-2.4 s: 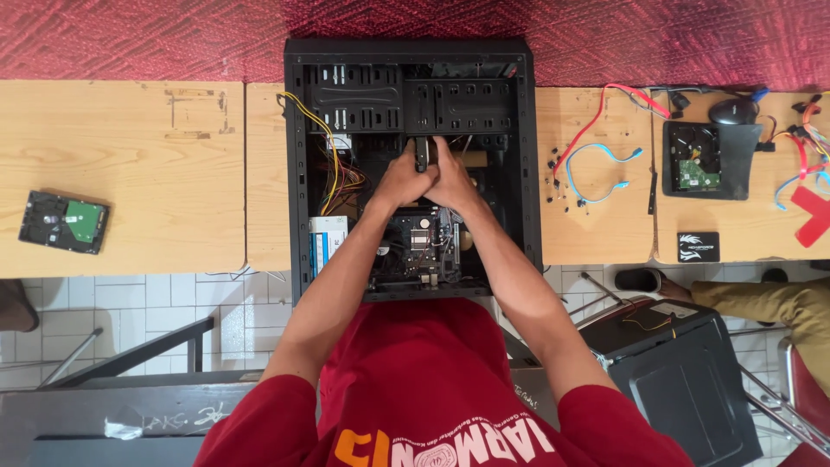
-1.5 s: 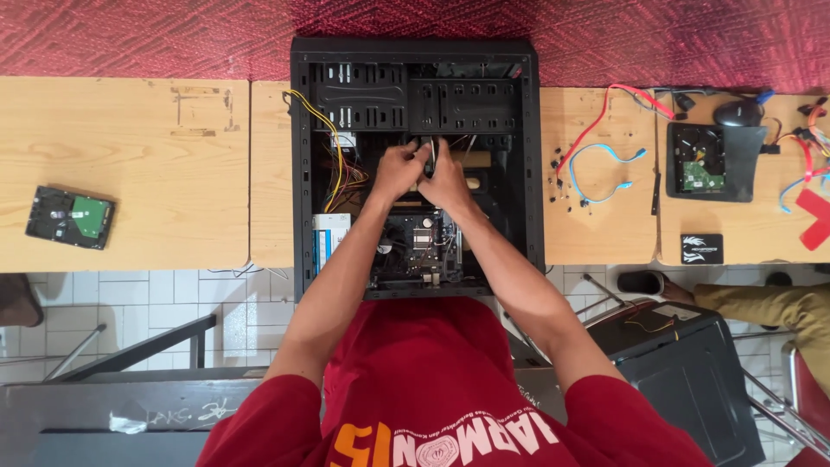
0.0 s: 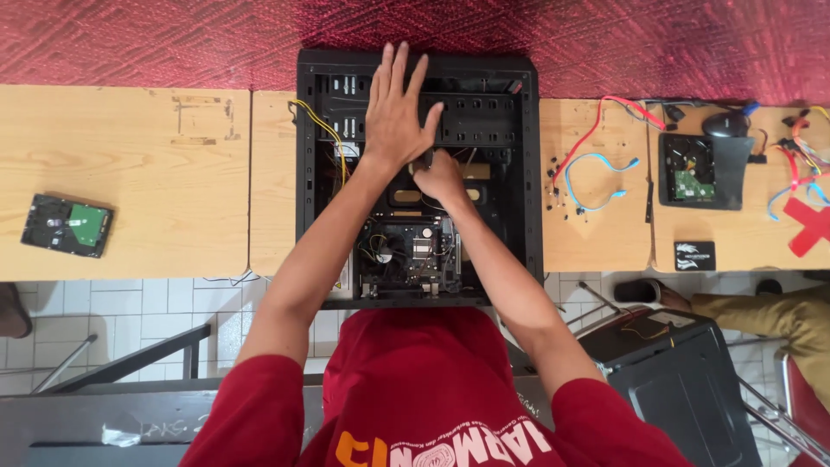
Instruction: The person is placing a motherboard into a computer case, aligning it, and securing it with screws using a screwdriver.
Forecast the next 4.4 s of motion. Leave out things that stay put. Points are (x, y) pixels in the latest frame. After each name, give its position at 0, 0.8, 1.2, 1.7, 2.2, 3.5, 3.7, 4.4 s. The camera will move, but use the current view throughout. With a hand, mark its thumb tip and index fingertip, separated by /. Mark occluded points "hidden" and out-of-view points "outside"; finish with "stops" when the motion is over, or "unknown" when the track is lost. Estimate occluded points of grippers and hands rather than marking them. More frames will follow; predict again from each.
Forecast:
black hard drive with green circuit board: (424, 160) (432, 163) (433, 163) (441, 160) (435, 166) (458, 172) (454, 172) (439, 187)
left hand: (443, 100)/(424, 53) (425, 98)/(413, 50) (424, 100)/(414, 52) (424, 101)/(413, 50) (426, 100)/(416, 51) (434, 178)/(447, 183) (441, 174)/(437, 176) (442, 166)/(414, 163)
right hand: (417, 167)/(419, 177) (425, 168)/(427, 168) (425, 174)/(428, 172) (441, 168)/(438, 167) (441, 194)/(435, 165) (447, 187)/(449, 178) (445, 186)/(447, 178) (429, 202)/(434, 180)

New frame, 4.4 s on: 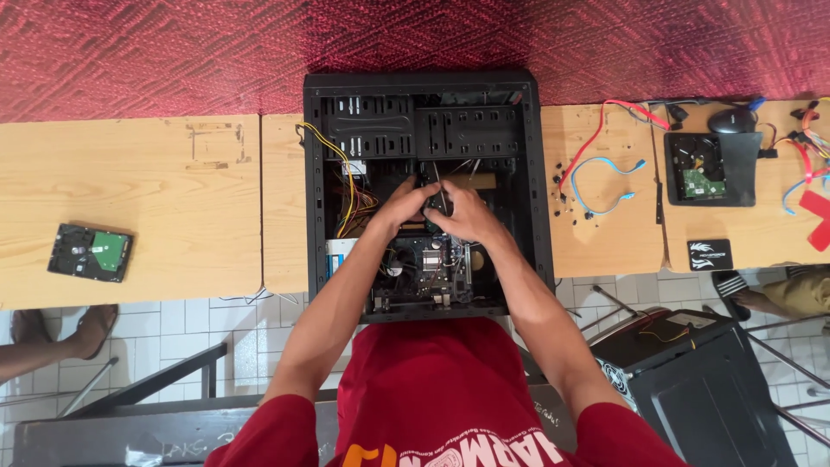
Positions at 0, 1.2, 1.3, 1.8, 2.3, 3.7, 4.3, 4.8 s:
black hard drive with green circuit board: (440, 201) (452, 196) (451, 196) (447, 190) (445, 191) (445, 190) (443, 188) (444, 184)
left hand: (440, 181)/(414, 179) (440, 181)/(436, 173) (434, 176)/(431, 169) (426, 172)/(434, 161) (426, 174)/(434, 164) (442, 178)/(452, 165) (440, 179)/(438, 162) (443, 182)/(434, 159)
right hand: (430, 216)/(434, 194) (438, 205)/(439, 195) (437, 209)/(437, 198) (432, 203)/(447, 185) (430, 191)/(447, 176) (425, 171)/(433, 166) (432, 176)/(437, 166) (438, 186)/(443, 168)

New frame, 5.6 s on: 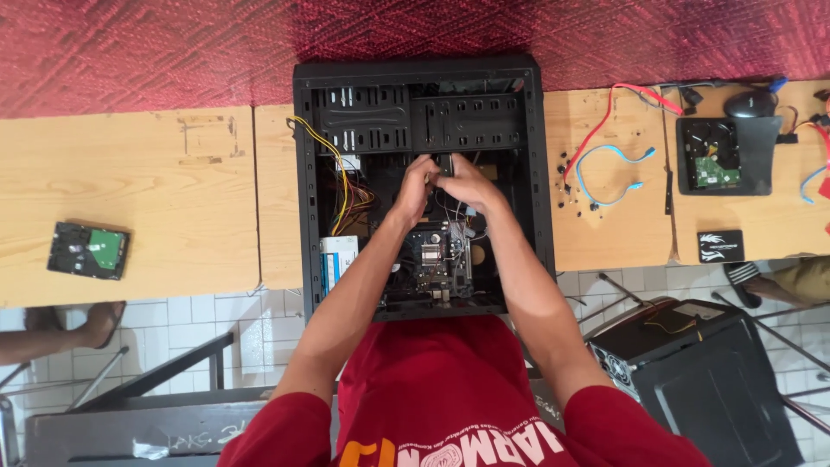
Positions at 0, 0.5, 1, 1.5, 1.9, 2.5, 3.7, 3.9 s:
black-handled screwdriver: hidden hidden hidden hidden hidden hidden (615, 217) (602, 197)
left hand: (436, 172)/(442, 156) (436, 164)/(436, 145) (437, 162)/(442, 146) (438, 159)/(440, 145) (430, 154)/(449, 156) (443, 210)/(435, 176) (392, 267)/(411, 271) (390, 266)/(410, 272)
right hand: (436, 180)/(439, 165) (434, 180)/(441, 157) (442, 178)/(446, 158) (441, 176)/(446, 160) (429, 171)/(458, 156) (566, 216)/(559, 208) (590, 205)/(582, 211) (591, 192)/(582, 193)

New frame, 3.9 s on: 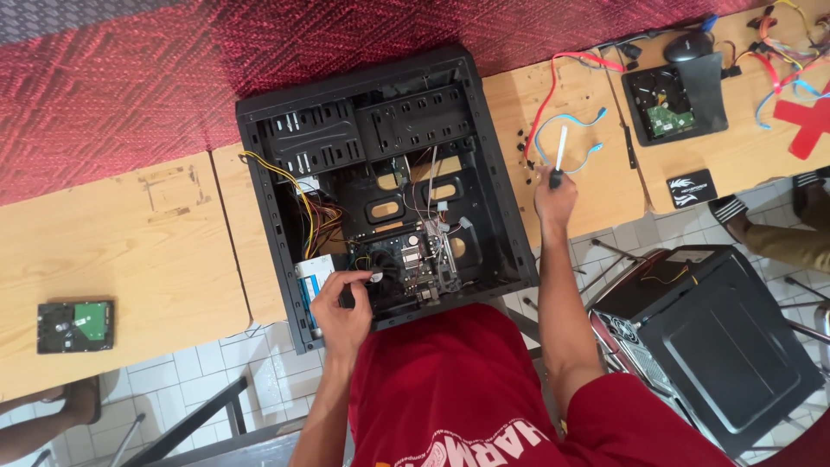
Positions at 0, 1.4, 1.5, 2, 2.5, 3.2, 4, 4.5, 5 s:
black-handled screwdriver: (558, 167) (558, 166) (566, 175) (530, 169) (532, 169) (549, 175) (583, 190) (567, 191) (569, 182)
left hand: (353, 278)/(372, 280) (365, 276)/(379, 269) (365, 276)/(379, 270) (363, 278)/(378, 273) (318, 264)/(301, 235) (288, 256)/(265, 238) stops
right hand: (546, 165)/(538, 167) (546, 168)/(546, 163) (555, 173)/(554, 167) (516, 167)/(528, 166) (518, 167)/(532, 160) (544, 169)/(544, 167) (581, 182)/(580, 175) (560, 179)/(552, 184) (545, 177)/(545, 174)

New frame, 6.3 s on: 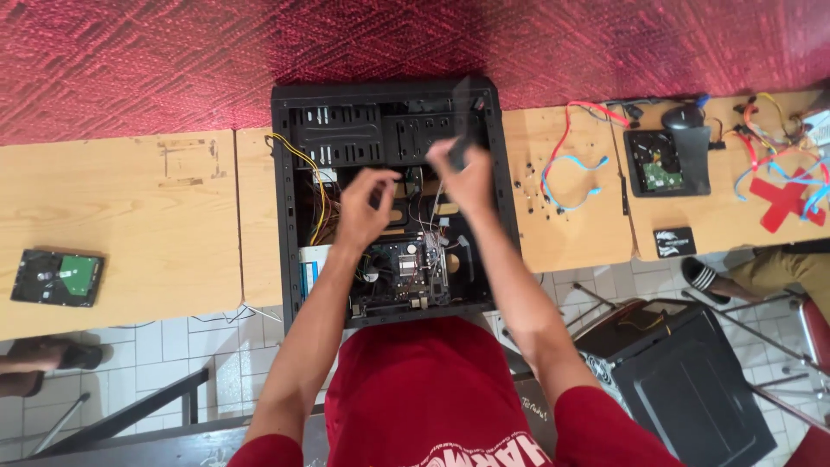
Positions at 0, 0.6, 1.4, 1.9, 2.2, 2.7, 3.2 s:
black-handled screwdriver: (459, 140) (423, 166) (407, 179) stops
left hand: (393, 187)/(400, 177) (399, 198)/(408, 190) (363, 168)/(366, 166) (348, 164)/(352, 161) (351, 166)/(354, 163) stops
right hand: (425, 150)/(433, 150) (404, 195)/(419, 190) (411, 185)/(402, 181) stops

